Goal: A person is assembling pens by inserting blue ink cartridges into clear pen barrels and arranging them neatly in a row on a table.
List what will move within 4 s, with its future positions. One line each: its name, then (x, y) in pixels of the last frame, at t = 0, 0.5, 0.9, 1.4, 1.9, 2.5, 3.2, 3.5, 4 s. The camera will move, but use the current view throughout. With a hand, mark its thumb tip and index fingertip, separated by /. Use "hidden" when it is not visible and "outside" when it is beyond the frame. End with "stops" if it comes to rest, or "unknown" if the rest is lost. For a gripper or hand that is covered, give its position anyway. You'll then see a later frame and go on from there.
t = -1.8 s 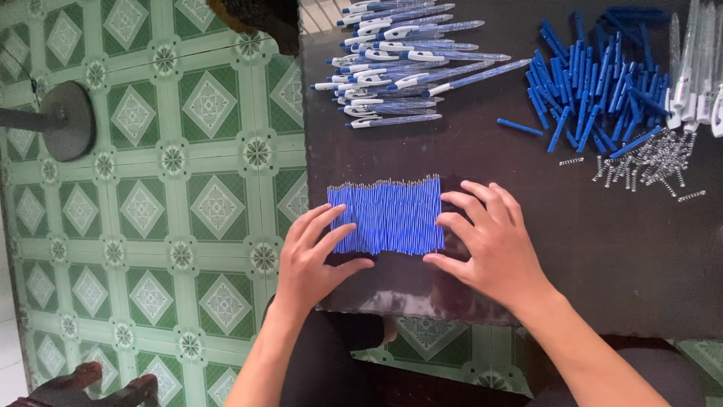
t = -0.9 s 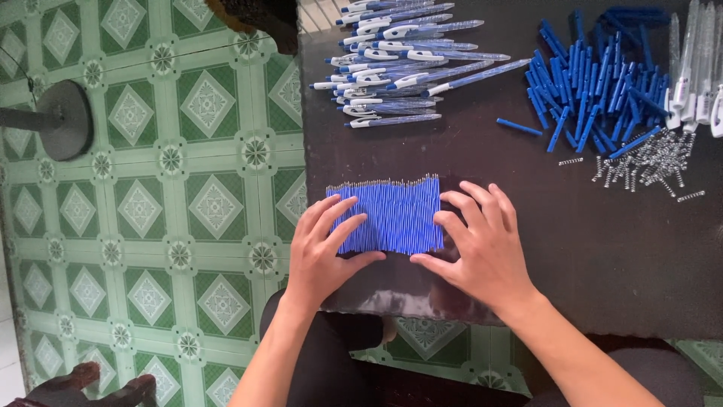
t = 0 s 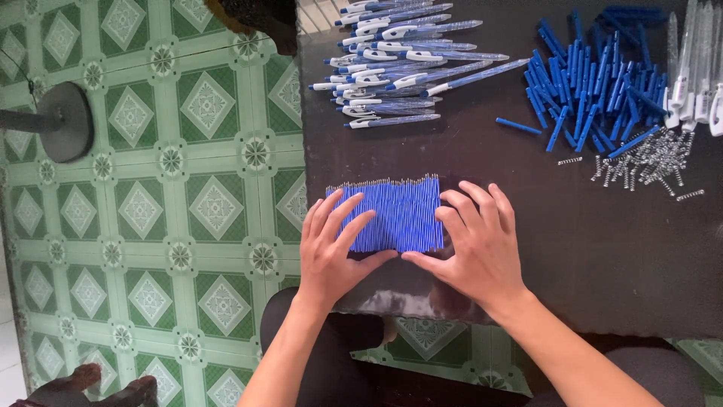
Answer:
left hand: (397, 253)/(375, 211) (399, 254)/(377, 212) (413, 259)/(393, 214) (415, 261)/(396, 213) (416, 253)/(398, 214) (351, 258)/(327, 228) (359, 258)/(329, 219) (363, 251)/(331, 214) (374, 255)/(333, 206)
right hand: (408, 254)/(439, 218) (421, 265)/(442, 219) (427, 254)/(443, 219) (423, 259)/(443, 220) (423, 253)/(442, 218) (449, 253)/(457, 212) (448, 255)/(454, 209) (448, 255)/(454, 207) (442, 252)/(451, 205)

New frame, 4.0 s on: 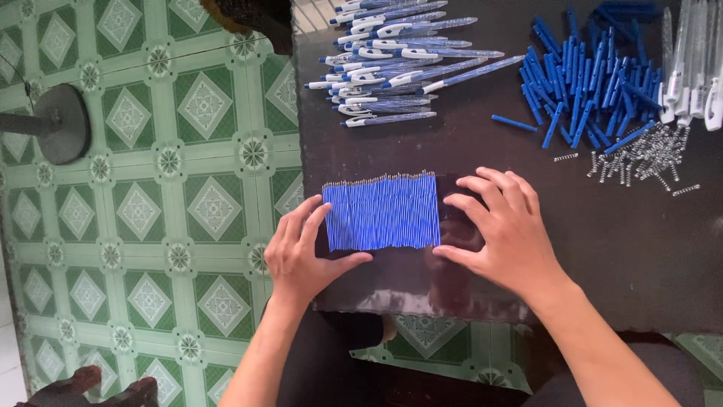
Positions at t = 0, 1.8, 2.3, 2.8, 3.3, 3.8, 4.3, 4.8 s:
clear pen barrel with white clip: (391, 119) (388, 117) (387, 121) (389, 136) (404, 156) (407, 162) (350, 145) (345, 169)
blue plastic pen plunger: hidden hidden hidden hidden hidden (451, 184) (435, 182) (470, 192)
left hand: (371, 254)/(329, 205) (364, 137)/(364, 120) (368, 137)/(368, 136) (360, 142)/(367, 129) (420, 177)/(423, 149) (408, 155)/(415, 154) (340, 129)/(351, 136) (320, 155)/(340, 161)

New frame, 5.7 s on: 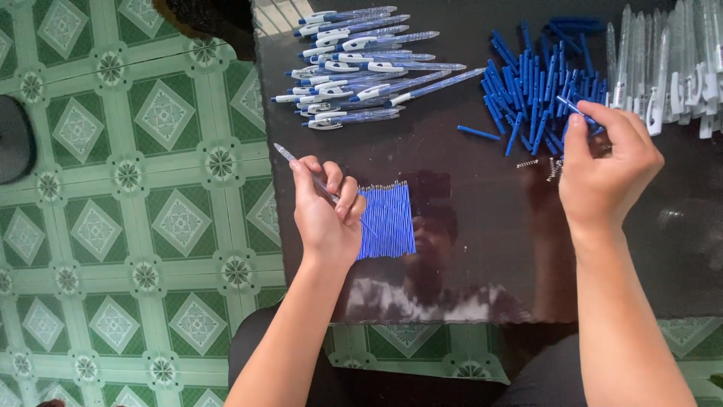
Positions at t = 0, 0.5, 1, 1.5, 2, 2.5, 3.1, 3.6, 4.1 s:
clear pen barrel with white clip: (310, 176) (330, 180) (284, 178) (346, 172) (279, 163) (287, 162) (295, 164) (377, 185) (380, 186)
blue ink cartridge: hidden hidden (409, 217) (411, 209) (434, 204) (427, 209) (416, 215) stops
left hand: (293, 161)/(319, 172) (313, 163)/(338, 179) (274, 171)/(297, 178) (386, 175)/(385, 165) (315, 145)/(320, 142) (325, 145)/(329, 142) (335, 151)/(339, 148) (411, 201)/(408, 191) (419, 218)/(394, 206)
right hand: (581, 115)/(578, 105) (405, 227)/(402, 214) (418, 219)/(405, 218) (421, 214)/(409, 210) (442, 235)/(445, 216) (432, 228)/(424, 209) (421, 228)/(415, 211) (411, 225)/(412, 204) (435, 224)/(433, 200)

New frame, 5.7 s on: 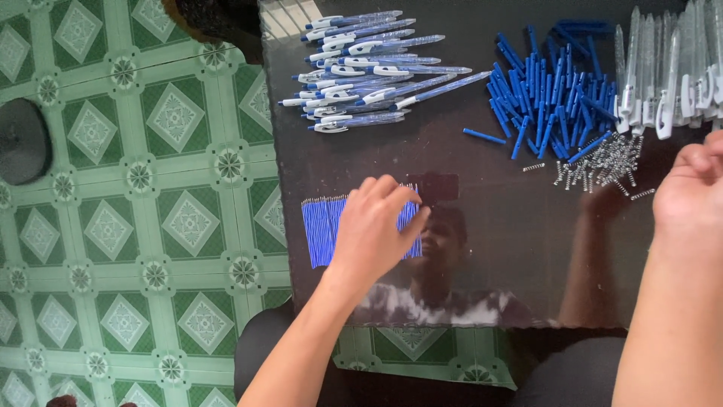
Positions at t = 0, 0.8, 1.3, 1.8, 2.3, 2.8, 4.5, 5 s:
clear pen barrel with white clip: hidden (364, 144) (400, 175) (345, 152) (329, 153) (348, 159) (340, 170) (336, 169)
blue plastic pen plunger: hidden hidden (445, 197) (432, 188) (429, 193) (445, 200) (415, 205) (411, 202)
left hand: (425, 209)/(415, 202) (371, 157)/(372, 147) (405, 182)/(392, 163) (349, 155)/(331, 141) (319, 151)/(317, 142) (340, 156)/(342, 147) (330, 166)/(340, 164) (326, 166)/(337, 161)
right hand: outside (467, 185)/(466, 182) (459, 199)/(450, 220) (454, 200)/(451, 205) (447, 206)/(445, 204) (445, 205)/(441, 206) unknown

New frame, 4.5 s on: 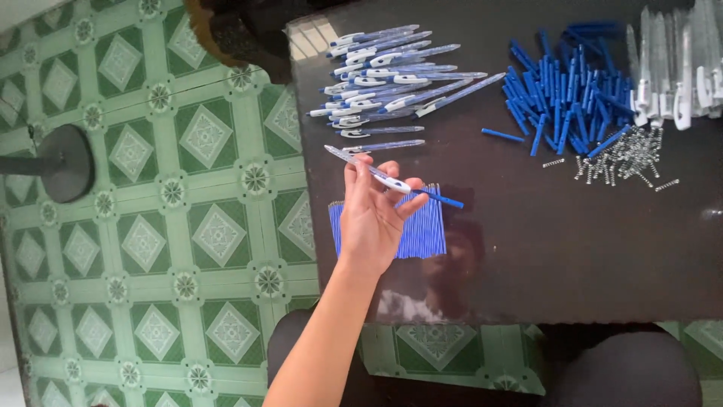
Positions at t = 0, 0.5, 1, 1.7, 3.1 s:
clear pen barrel with white clip: (367, 168) (363, 168) (361, 168) (393, 170) (359, 178)
left hand: (359, 165)/(367, 163) (354, 165)/(365, 160) (357, 162)/(365, 163) (395, 171)/(400, 164) (405, 165)/(409, 165)

